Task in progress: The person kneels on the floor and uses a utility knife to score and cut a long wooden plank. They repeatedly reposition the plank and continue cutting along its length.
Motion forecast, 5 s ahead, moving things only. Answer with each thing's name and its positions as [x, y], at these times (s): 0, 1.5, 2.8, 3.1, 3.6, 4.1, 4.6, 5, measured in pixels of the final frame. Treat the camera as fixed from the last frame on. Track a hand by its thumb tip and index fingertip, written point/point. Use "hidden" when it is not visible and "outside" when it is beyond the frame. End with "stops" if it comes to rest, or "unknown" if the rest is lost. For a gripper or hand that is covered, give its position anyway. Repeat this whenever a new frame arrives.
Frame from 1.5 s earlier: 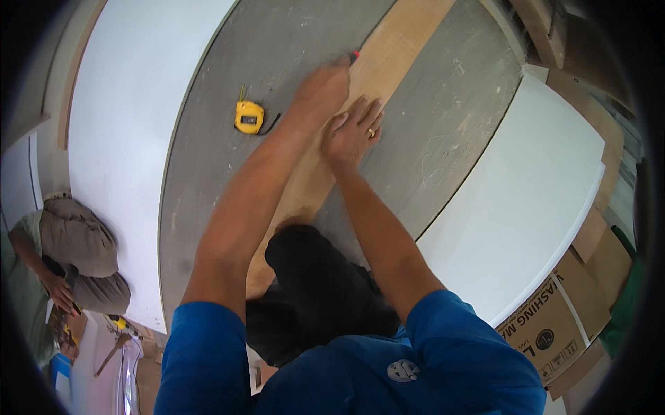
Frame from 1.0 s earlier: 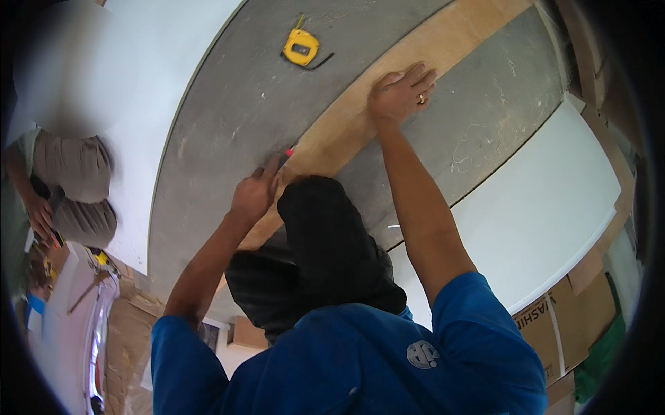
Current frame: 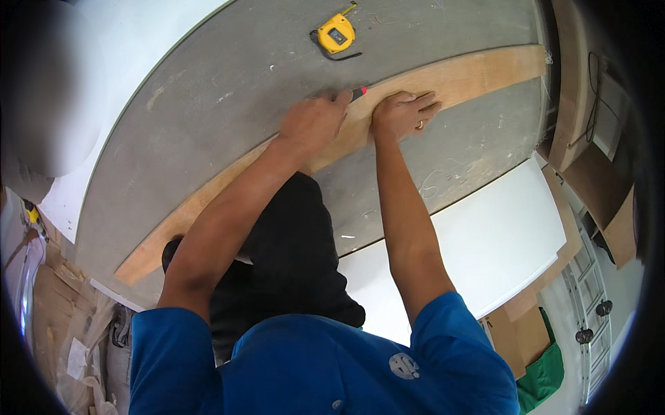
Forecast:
red and black utility knife: [355, 93] [347, 99] [177, 211] [147, 242] [156, 236] [153, 224] [186, 266] [184, 265]
long wooden plank: [343, 133] [343, 133] [343, 133] [343, 133] [343, 133] [343, 133] [212, 153] [162, 198]
left hand: [347, 110]/[342, 96] [332, 123]/[333, 108] [173, 224]/[171, 213] [147, 248]/[145, 239] [169, 228]/[167, 239] [165, 218]/[163, 229] [189, 263]/[192, 269] [190, 262]/[191, 269]
right hand: [413, 93]/[436, 97] [413, 92]/[435, 96] [255, 179]/[279, 139] [257, 178]/[276, 138] [267, 174]/[282, 135] [270, 169]/[253, 127] [235, 184]/[208, 156] [178, 235]/[149, 222]

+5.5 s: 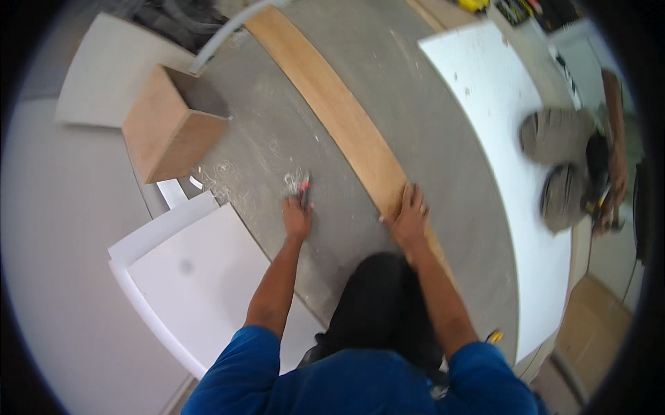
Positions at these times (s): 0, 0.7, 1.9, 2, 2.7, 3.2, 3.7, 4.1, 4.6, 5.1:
red and black utility knife: [304, 192] [293, 146] [321, 142] [320, 142] [321, 140] [326, 137] [324, 147] [318, 149] [310, 146] [318, 136]
long wooden plank: [374, 161] [356, 190] stops
left hand: [312, 204]/[297, 201] [312, 151]/[309, 156] [337, 147]/[322, 141] [337, 147]/[322, 141] [337, 146]/[322, 141] [343, 146]/[327, 138] [339, 154]/[323, 146] [334, 157]/[319, 148] [330, 156]/[312, 148] [338, 146]/[317, 144]
right hand: [383, 218]/[409, 184] [478, 266]/[492, 266] [436, 181]/[442, 169] [436, 181]/[442, 169] [435, 180]/[441, 168] [437, 182]/[444, 169] [438, 187]/[444, 174] [435, 185]/[440, 173] stops

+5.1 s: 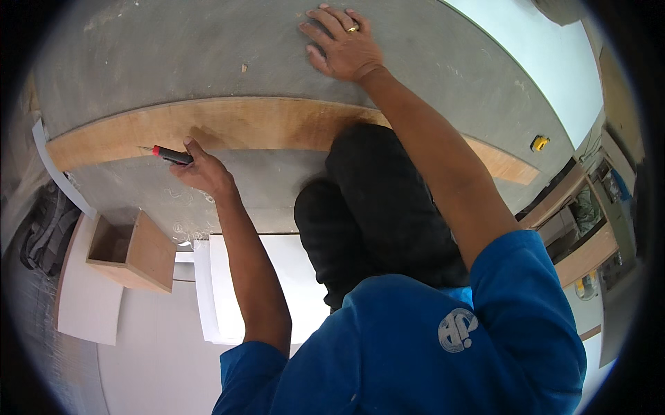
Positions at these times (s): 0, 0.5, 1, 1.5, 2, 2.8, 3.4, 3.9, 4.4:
red and black utility knife: [170, 155] [188, 165] [186, 159] stops
left hand: [189, 139]/[180, 151] [218, 144]/[182, 162] [267, 91]/[219, 140] [268, 91]/[219, 137] [277, 86]/[230, 126] [276, 87]/[230, 120] [237, 104]/[201, 128] [192, 94]/[168, 123] [194, 90]/[169, 121]
right hand: [312, 46]/[310, 26] [295, 47]/[290, 22] [303, 44]/[303, 18] [303, 42]/[303, 16] [317, 36]/[312, 11] [319, 33]/[314, 10] [322, 33]/[316, 8] [329, 41]/[324, 17] [387, 80]/[411, 25]

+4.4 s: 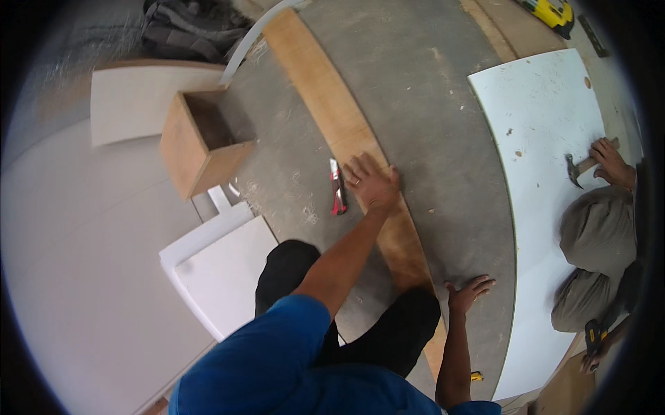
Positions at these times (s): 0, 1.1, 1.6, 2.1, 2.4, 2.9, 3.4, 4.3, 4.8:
long wooden plank: [384, 207] [405, 239] [416, 268] [421, 272] [420, 274] [422, 281] [409, 228] stops
left hand: [393, 169]/[360, 155] [399, 165]/[356, 135] unknown
right hand: [449, 281]/[491, 273] [410, 322]/[445, 314] [409, 319]/[443, 313] [409, 318]/[443, 310] [409, 317]/[444, 310] [410, 322]/[444, 316] [430, 309]/[449, 306] stops

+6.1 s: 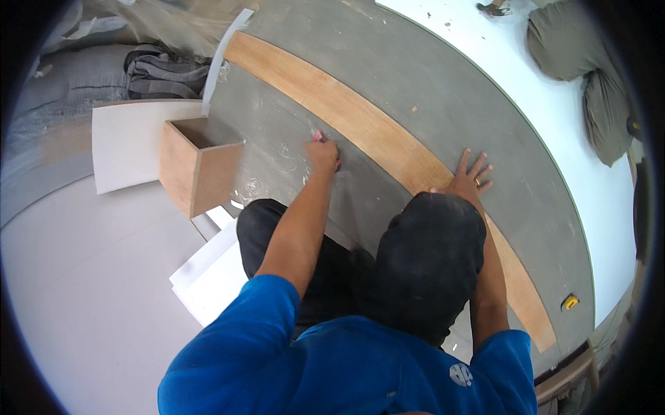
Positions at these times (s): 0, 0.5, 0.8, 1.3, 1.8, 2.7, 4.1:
red and black utility knife: [322, 145] [331, 95] [329, 95] [333, 81] [335, 42] [235, 34] [287, 44]
left hand: [335, 144]/[321, 144] [343, 111]/[328, 107] [345, 117]/[327, 110] [354, 106]/[342, 94] [265, 64]/[249, 62] [271, 60]/[249, 60] [263, 54]/[249, 57]
right hand: [433, 193]/[468, 151] [436, 194]/[470, 158] [429, 204]/[469, 163] [431, 133]/[441, 129] [341, 56]/[349, 62] [260, 48]/[261, 41] [303, 53]/[305, 43]

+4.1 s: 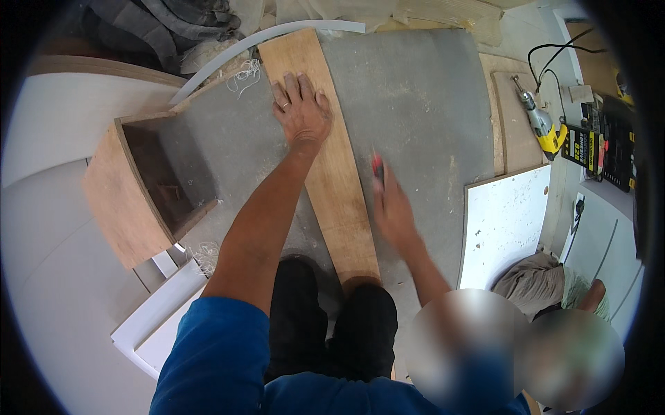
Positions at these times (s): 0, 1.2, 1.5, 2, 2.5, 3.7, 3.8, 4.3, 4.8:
red and black utility knife: [378, 172] [330, 76] [350, 140] [382, 220] [326, 51] [323, 50] [323, 51] [335, 92] [325, 51]
right hand: [378, 188]/[386, 164] [316, 94]/[336, 83] [350, 162]/[359, 139] [379, 228]/[387, 208] [324, 64]/[333, 59] [317, 68]/[331, 61] [318, 69]/[330, 61] [329, 107]/[342, 99] [323, 65]/[332, 62]

